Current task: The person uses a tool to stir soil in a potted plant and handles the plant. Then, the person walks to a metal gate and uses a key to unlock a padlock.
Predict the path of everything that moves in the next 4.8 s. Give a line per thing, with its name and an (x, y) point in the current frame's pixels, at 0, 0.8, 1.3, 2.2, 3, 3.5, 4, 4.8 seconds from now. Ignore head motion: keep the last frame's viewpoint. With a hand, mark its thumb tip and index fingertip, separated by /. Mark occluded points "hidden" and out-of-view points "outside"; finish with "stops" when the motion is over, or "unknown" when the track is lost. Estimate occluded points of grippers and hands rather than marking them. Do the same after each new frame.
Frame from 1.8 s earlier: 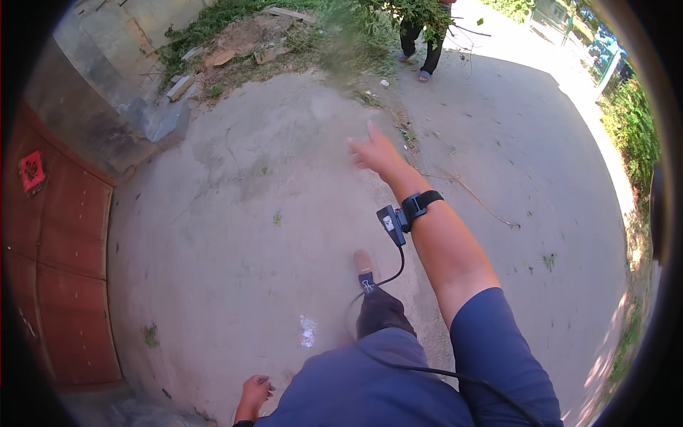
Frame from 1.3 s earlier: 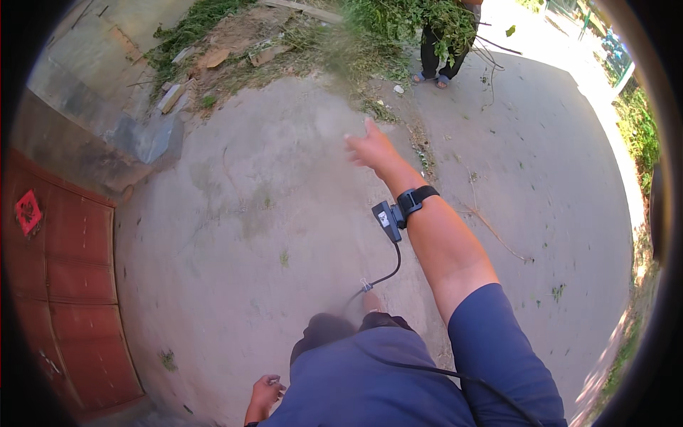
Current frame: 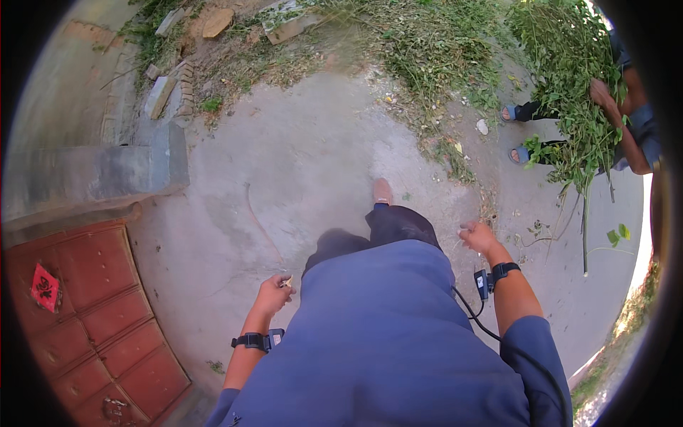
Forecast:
bunch of keys: (285, 284) (251, 172) (267, 218) hidden hidden hidden hidden (264, 140)
left hand: (293, 292)/(290, 279) (255, 178)/(257, 171) (272, 223)/(272, 214) (265, 150)/(270, 148) (268, 142)/(271, 138) (265, 145)/(265, 142) (269, 148)/(267, 145) (265, 137)/(262, 150)
right hand: (458, 235)/(461, 230) (450, 180)/(449, 184) (452, 177)/(449, 179) (439, 196)/(435, 200) (428, 203)/(426, 206) (430, 203)/(426, 206) (433, 197)/(429, 200) (435, 199)/(431, 202)

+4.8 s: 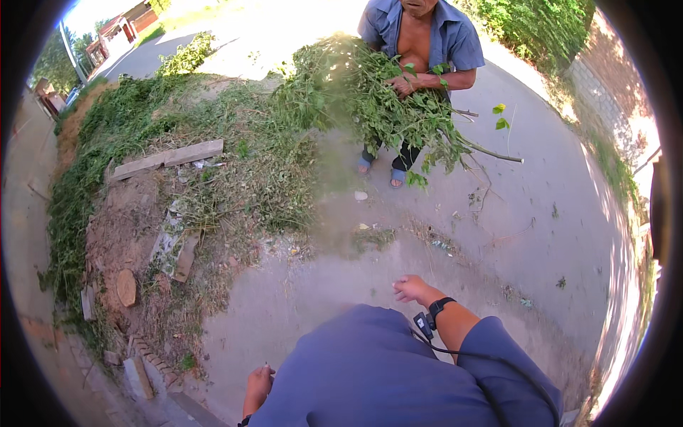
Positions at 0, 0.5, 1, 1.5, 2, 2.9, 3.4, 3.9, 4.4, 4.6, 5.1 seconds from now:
bunch of keys: (268, 368) (273, 370) (277, 372) (278, 371) (277, 369) (281, 381) (281, 381) (281, 381) (283, 381) (285, 382) (292, 385)
left hand: (267, 367)/(273, 374) (274, 371)/(277, 376) (283, 376)/(286, 377) (285, 376)/(287, 377) (286, 375)/(288, 375) (289, 385)/(291, 383) (289, 385)/(291, 383) (290, 386)/(291, 384) (293, 386)/(293, 384) (295, 386)/(295, 384) (303, 389)/(303, 387)
right hand: (393, 285)/(393, 288) (398, 286)/(398, 286) (402, 281)/(401, 282) (402, 280)/(403, 281) (397, 277)/(398, 279) (384, 276)/(381, 278) (381, 279)/(384, 277) (381, 279)/(384, 276) (377, 265)/(381, 273) stops

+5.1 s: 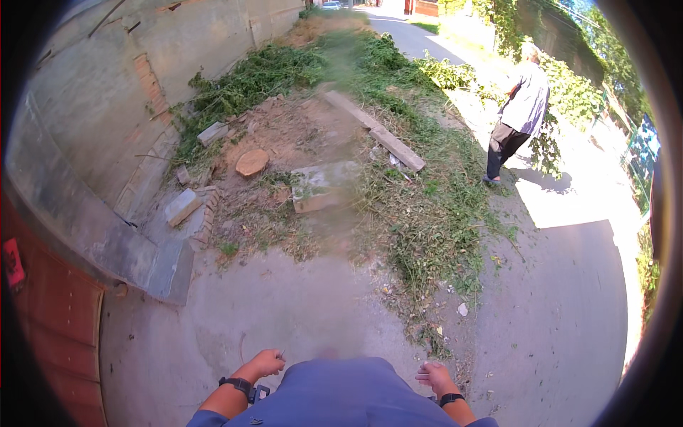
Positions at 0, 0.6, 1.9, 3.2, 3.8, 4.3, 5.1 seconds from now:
bunch of keys: (281, 354) (279, 373) (269, 389) hidden (148, 422) (102, 405) (68, 379)
left hand: (283, 365)/(283, 364) (283, 383)/(282, 378) (270, 393)/(271, 393) outside (145, 426)/(151, 421) (103, 404)/(107, 404) (68, 381)/(70, 382)
right hand: (426, 364)/(422, 368) (425, 361)/(422, 365) (403, 352)/(402, 355) (194, 389)/(194, 387) (141, 421)/(143, 423) (98, 401)/(99, 401) (66, 378)/(67, 376)

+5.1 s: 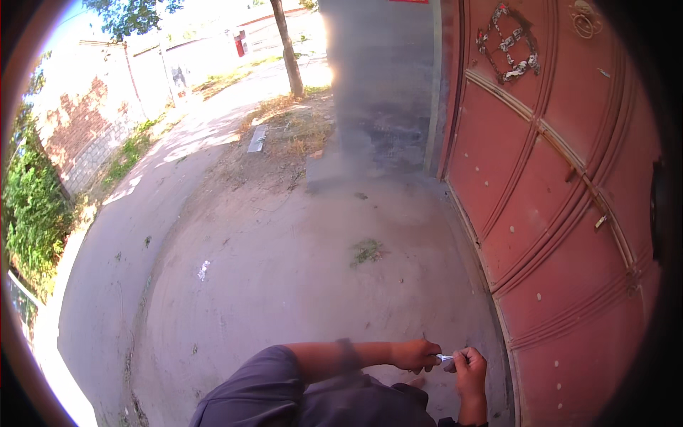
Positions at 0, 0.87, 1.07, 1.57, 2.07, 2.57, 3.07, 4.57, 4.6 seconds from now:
bunch of keys: (445, 361) hidden hidden (584, 242) (588, 233) (588, 234) (590, 239) (516, 262) (516, 261)
left hand: (437, 361)/(433, 364) (546, 260)/(542, 270) (571, 263)/(567, 271) (581, 241)/(580, 247) (585, 233)/(585, 240) (587, 229)/(589, 235) (591, 233)/(590, 239) (515, 255)/(520, 258) (515, 254)/(519, 257)
right hand: (457, 354)/(455, 359) (595, 287)/(592, 287) (600, 284)/(599, 285) (592, 226)/(592, 229) (599, 221)/(593, 226) (599, 223)/(593, 227) (599, 225)/(593, 230) (568, 245)/(557, 249) (562, 248)/(552, 251)

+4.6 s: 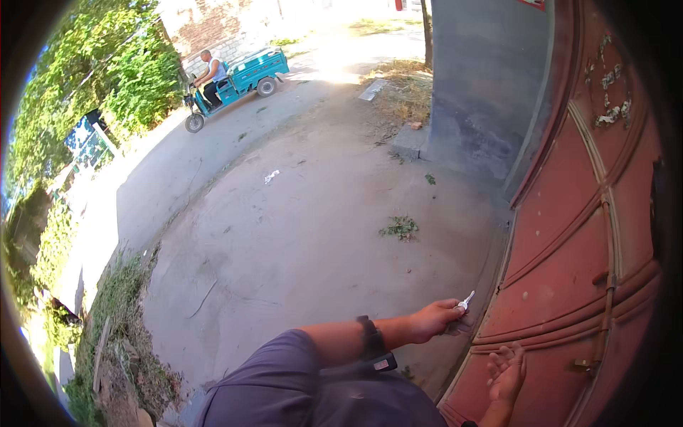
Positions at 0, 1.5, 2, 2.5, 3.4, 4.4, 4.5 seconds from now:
bunch of keys: (461, 313) (450, 277) (451, 277) (449, 278) (441, 297) (473, 362) (474, 364)
left hand: (464, 305)/(468, 313) (446, 259)/(460, 263) (446, 255)/(464, 259) (443, 255)/(460, 257) (443, 299)/(452, 282) (477, 365)/(477, 362) (478, 368)/(476, 365)
right hand: (525, 350)/(518, 345) (460, 287)/(455, 281) (464, 284)/(462, 279) (452, 286)/(453, 280) (451, 304)/(456, 304) (485, 357)/(485, 361) (488, 358)/(488, 363)

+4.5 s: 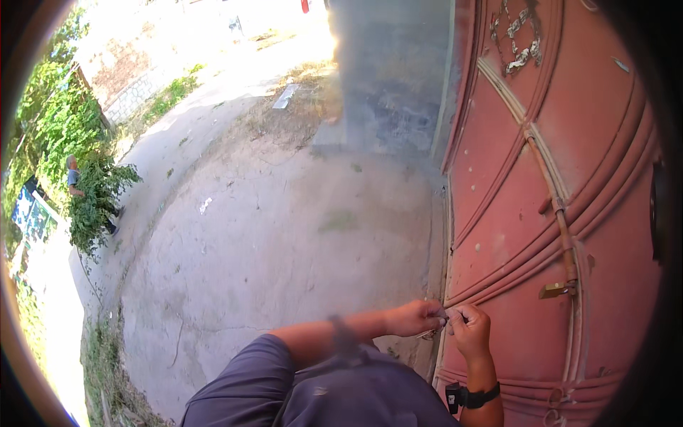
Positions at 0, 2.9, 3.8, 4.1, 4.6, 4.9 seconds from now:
brass padlock: (554, 290) (544, 303) (537, 314) (513, 349) (501, 332) (496, 290)
left hand: (444, 324)/(442, 323) (525, 313)/(533, 313) (516, 306)/(532, 298) (537, 215)/(537, 201) (537, 210)/(530, 204) (531, 220)/(530, 213)
right hand: (451, 313)/(453, 318) (535, 319)/(543, 310) (548, 333)/(536, 327) (527, 356)/(510, 357) (510, 346)/(495, 339) (504, 308)/(489, 299)

